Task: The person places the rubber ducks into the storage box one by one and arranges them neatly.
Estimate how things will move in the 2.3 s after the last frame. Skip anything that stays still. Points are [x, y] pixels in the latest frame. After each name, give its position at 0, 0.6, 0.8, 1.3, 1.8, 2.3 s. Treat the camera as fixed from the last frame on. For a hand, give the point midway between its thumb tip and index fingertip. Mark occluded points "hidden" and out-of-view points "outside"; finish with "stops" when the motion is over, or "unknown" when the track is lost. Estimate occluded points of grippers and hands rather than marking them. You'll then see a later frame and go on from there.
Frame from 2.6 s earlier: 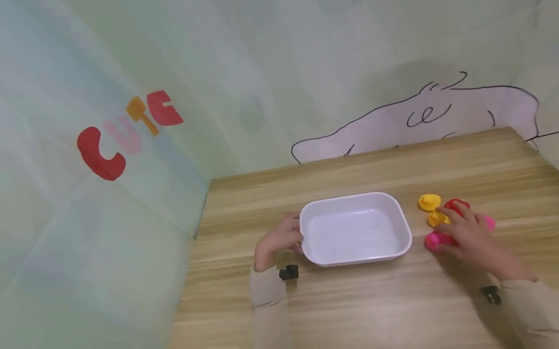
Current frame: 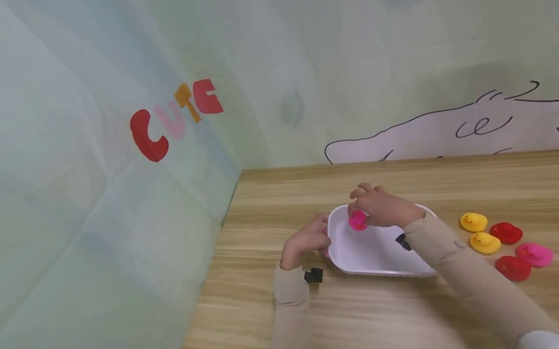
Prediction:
pink rubber duck: [358, 221] [351, 231] stops
right hand: [347, 220] [340, 229] [340, 230] [337, 228] [363, 221] [404, 225]

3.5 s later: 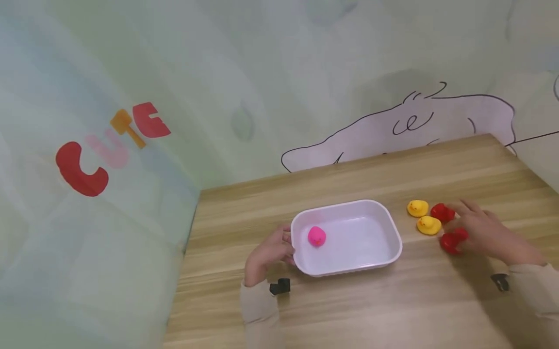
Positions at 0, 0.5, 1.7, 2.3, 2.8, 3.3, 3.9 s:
red rubber duck: hidden [452, 239] [382, 213] [352, 220] [342, 229] stops

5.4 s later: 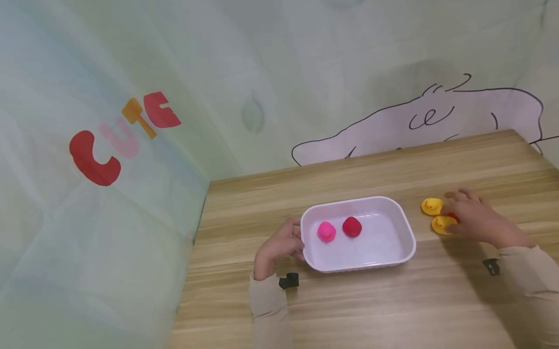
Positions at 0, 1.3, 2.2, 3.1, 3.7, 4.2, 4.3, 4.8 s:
yellow rubber duck: [445, 225] [400, 207] [378, 222] stops
right hand: [429, 223] [388, 210] [367, 222] [380, 211] [417, 206] stops

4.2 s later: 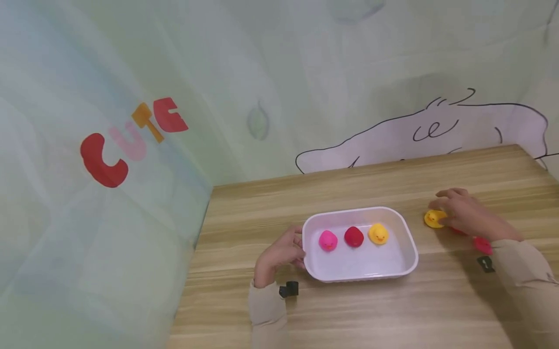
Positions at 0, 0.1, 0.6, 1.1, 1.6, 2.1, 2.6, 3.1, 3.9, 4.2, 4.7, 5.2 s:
yellow rubber duck: [435, 218] [435, 218] [434, 218] [426, 215] [409, 218] [386, 230] [361, 242] [339, 257] [330, 264] stops
right hand: [420, 215] [421, 215] [419, 215] [411, 214] [393, 218] [373, 229] [349, 242] [326, 254] [318, 264] [318, 259] [331, 251] [350, 240]

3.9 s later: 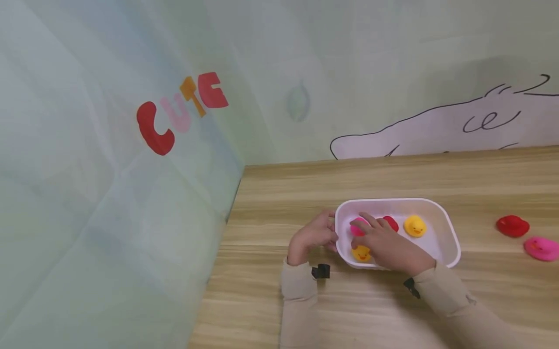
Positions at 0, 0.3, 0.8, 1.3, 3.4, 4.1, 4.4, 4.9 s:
red rubber duck: [513, 226] [513, 226] [513, 226] [513, 226] hidden [508, 225] [496, 224] [476, 221]
right hand: [350, 250] [351, 246] [364, 238] [386, 230] unknown

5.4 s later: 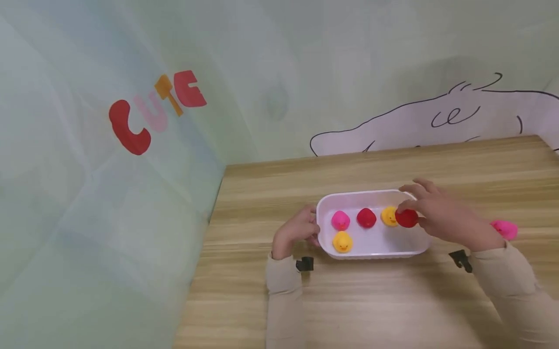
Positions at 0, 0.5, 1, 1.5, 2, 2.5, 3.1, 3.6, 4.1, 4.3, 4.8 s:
red rubber duck: [406, 217] [374, 236] [370, 240] stops
right hand: [396, 219] [361, 238] [357, 239] [356, 240] [369, 227] [394, 220] [431, 220] [464, 225] [490, 226] stops

